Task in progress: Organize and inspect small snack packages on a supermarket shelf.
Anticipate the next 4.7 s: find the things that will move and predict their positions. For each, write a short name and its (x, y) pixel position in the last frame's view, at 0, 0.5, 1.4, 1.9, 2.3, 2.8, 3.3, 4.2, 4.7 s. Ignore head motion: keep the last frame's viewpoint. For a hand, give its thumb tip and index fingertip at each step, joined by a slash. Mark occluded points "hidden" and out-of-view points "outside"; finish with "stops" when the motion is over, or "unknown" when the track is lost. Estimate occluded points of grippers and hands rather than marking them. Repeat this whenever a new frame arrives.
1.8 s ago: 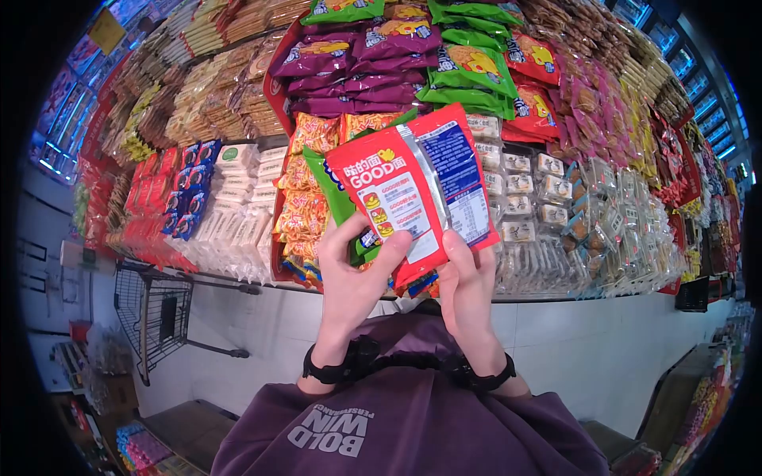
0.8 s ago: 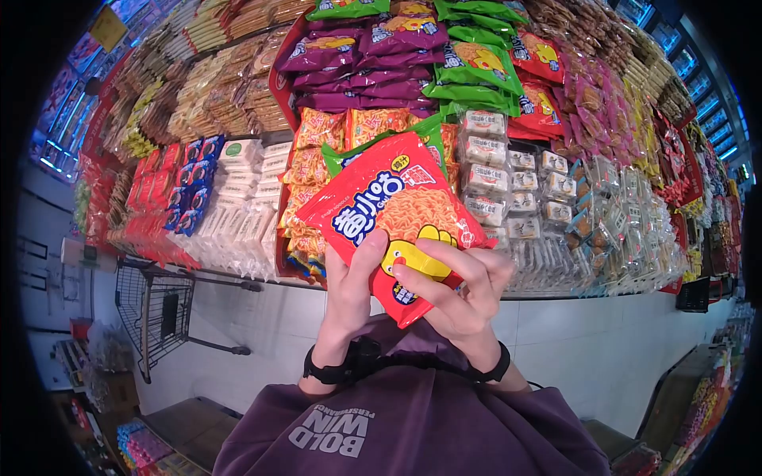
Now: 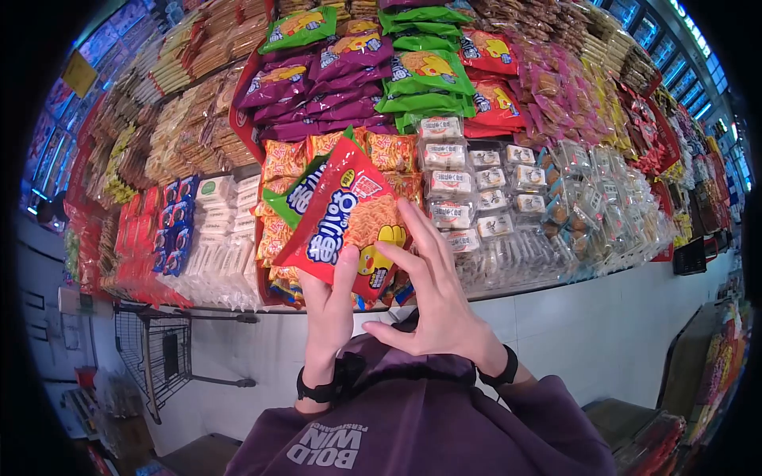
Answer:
red noodle snack packet: (349, 224) (469, 221) (495, 101) (486, 93) (487, 89) (481, 90) (495, 89) stops
green noodle snack packet: (307, 194) (433, 187) (428, 168) (433, 153) (421, 151) (410, 157) (441, 198) (401, 207) (417, 237)
left hand: (349, 251)/(346, 226) (448, 256)/(444, 226) (433, 207)/(426, 185) (444, 187)/(430, 169) (425, 188)/(421, 172) (414, 196)/(416, 174) (434, 213)/(443, 220) (375, 240)/(349, 208) (409, 295)/(398, 238)
right hand: (380, 310)/(384, 243) (458, 268)/(498, 180) (514, 111)/(481, 80) (496, 107)/(488, 77) (500, 127)/(485, 75) (497, 117)/(479, 76) (494, 151)/(483, 139) (436, 222)/(437, 189) (393, 263)/(378, 237)

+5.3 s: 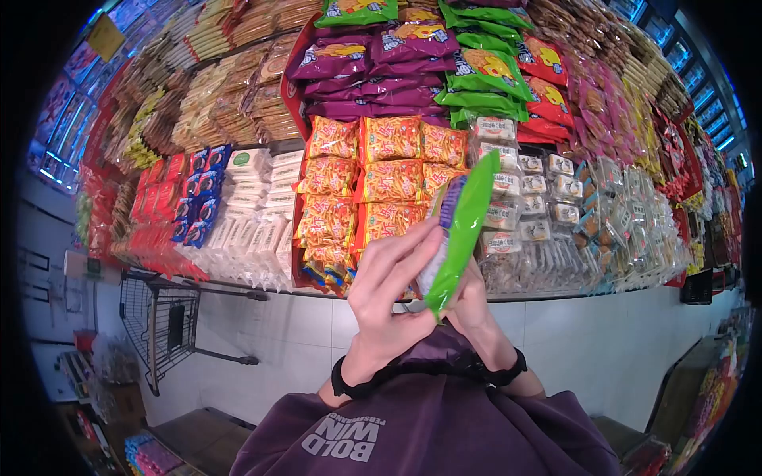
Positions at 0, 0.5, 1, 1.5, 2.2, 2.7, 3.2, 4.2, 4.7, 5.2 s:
green noodle snack packet: (458, 232) (452, 209) (427, 208) (435, 211) (435, 213) (420, 217) (476, 221) (445, 221) (508, 63) (487, 52)
left hand: (446, 282)/(437, 234) (421, 248)/(397, 207) (426, 258)/(424, 231) (408, 247)/(400, 213) (415, 254)/(408, 225) (430, 260)/(418, 241) (454, 311)/(459, 253) (428, 249)/(408, 231) (407, 250)/(410, 225) (408, 251)/(413, 228)
right hand: (446, 248)/(427, 229) (473, 238)/(484, 207) (447, 264)/(441, 236) (461, 248)/(476, 206) (464, 252)/(483, 205) (461, 244)/(488, 205) (476, 253)/(468, 228) (451, 267)/(459, 186) (528, 92)/(516, 40) (491, 72)/(480, 38)

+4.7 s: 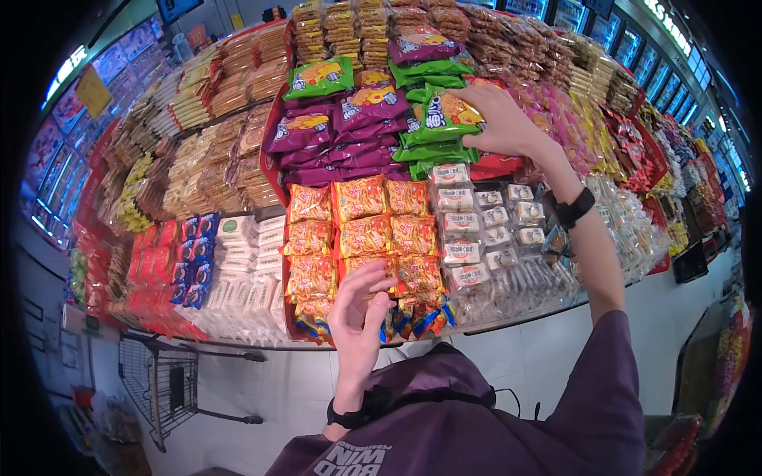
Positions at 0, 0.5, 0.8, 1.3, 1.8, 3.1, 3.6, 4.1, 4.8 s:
green noodle snack packet: (450, 113) (432, 106) (434, 107) (430, 110) (438, 104) stops
purple noodle snack packet: (424, 46) (424, 46) (424, 46) (424, 46) (424, 46) (411, 47) (408, 13) (364, 254) (398, 252)
left hand: (379, 292)/(380, 271) (381, 293)/(383, 274) (389, 290)/(389, 273) (375, 289)/(379, 275) (378, 292)/(382, 277) (356, 289)/(359, 275) (356, 288)/(359, 273) (356, 295)/(361, 265) (391, 278)/(375, 256)
right hand: (471, 135)/(454, 90) (437, 125)/(424, 95) (430, 143)/(422, 97) (423, 152)/(415, 99) (388, 136)/(384, 84) (418, 66)/(420, 36) (427, 33)/(422, 2) (384, 307)/(361, 281) (414, 261)/(420, 232)

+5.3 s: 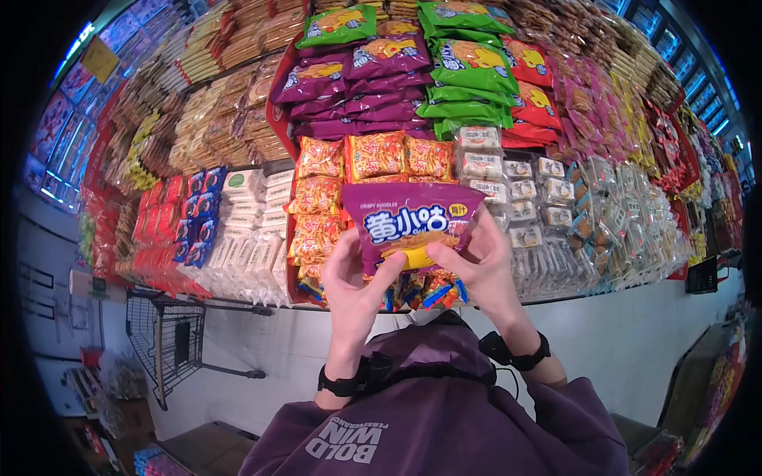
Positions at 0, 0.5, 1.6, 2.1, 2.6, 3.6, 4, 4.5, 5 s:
purple noodle snack packet: (411, 226) (410, 230) (443, 217) (448, 216) (425, 242) (435, 206) (418, 215) stops
left hand: (398, 256)/(382, 228) (400, 262)/(378, 230) (396, 265)/(385, 261) (383, 263)/(383, 277) (413, 263)/(407, 240) (418, 277)/(415, 242) (391, 257)/(366, 224) (415, 275)/(384, 246) (377, 258)/(360, 229)
right hand: (429, 248)/(444, 207) (437, 247)/(441, 212) (503, 175)/(490, 185) (512, 173)/(497, 183) (478, 194)/(473, 193) (433, 247)/(436, 210) (453, 229)/(440, 201) (447, 231)/(440, 203) (441, 243)/(457, 200)

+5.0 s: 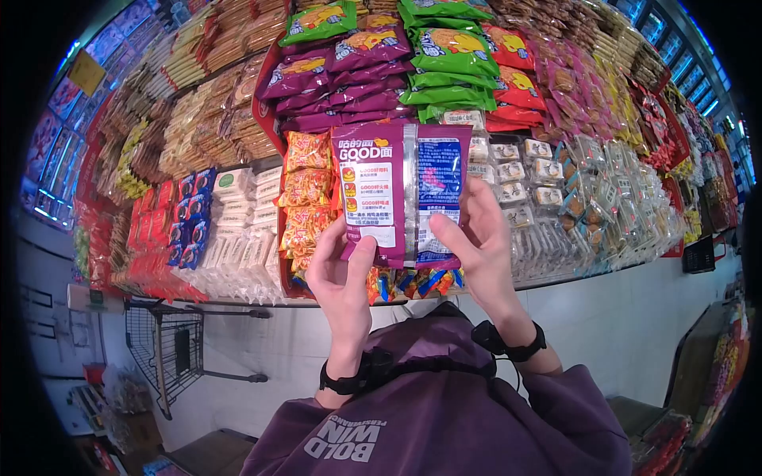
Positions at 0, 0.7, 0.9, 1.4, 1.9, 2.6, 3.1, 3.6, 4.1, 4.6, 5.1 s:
purple noodle snack packet: (401, 194) (400, 190) (401, 193) (371, 137) (302, 60) (295, 62) (305, 55) stops
green noodle snack packet: (319, 21) (319, 21) (319, 21) (319, 21) (319, 21) (319, 21) (308, 23) (312, 21) (302, 44) (344, 203) (394, 216)
left hand: (367, 240)/(349, 214) (366, 243)/(354, 216) (375, 241)/(360, 215) (371, 233)/(349, 195) (327, 247)/(321, 220) (326, 236)/(327, 216) (323, 231)/(326, 214) (304, 239)/(307, 223) (323, 228)/(324, 200) (334, 221)/(329, 202) (389, 237)/(367, 203)
right hand: (429, 219)/(443, 178) (429, 236)/(445, 186) (436, 219)/(445, 181) (433, 172)/(407, 113) (330, 51)/(305, 40) (308, 74)/(289, 60) (299, 37)/(297, 19) (310, 31)/(315, 13) (324, 42)/(301, 25) (379, 283)/(367, 252) (417, 214)/(426, 184)

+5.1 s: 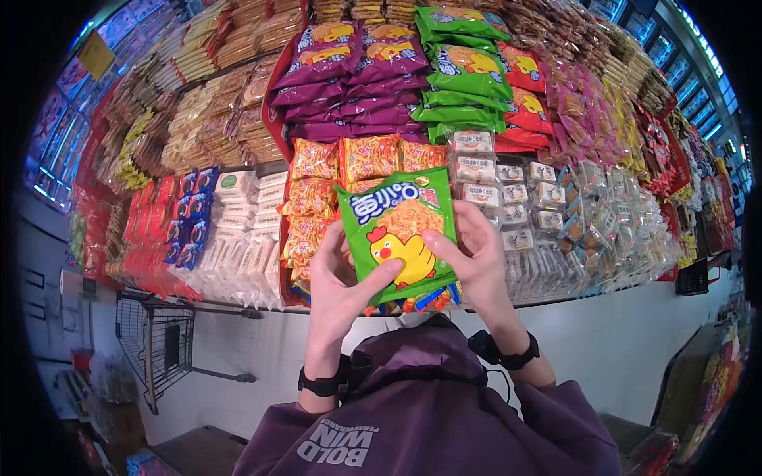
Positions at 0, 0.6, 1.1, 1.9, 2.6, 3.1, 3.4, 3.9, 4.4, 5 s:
green noodle snack packet: (399, 234) (417, 256) (414, 252) (430, 270) (414, 257) (395, 240) (369, 214) (406, 231) (426, 239) (426, 250)
left hand: (396, 258)/(375, 222) (403, 276)/(391, 237) (348, 244)/(356, 244) (424, 293)/(405, 253) (416, 279)/(401, 252) (377, 252)/(374, 238) (374, 258)/(354, 225) (381, 258)/(355, 230) (403, 277)/(372, 241) (355, 263)/(372, 231)
right hand: (425, 236)/(434, 206) (447, 219)/(450, 200) (472, 196)/(472, 203) (445, 242)/(446, 234) (471, 213)/(463, 212) (429, 254)/(428, 220) (411, 282)/(427, 226) (437, 248)/(437, 215) (433, 265)/(442, 218) (447, 251)/(446, 216)

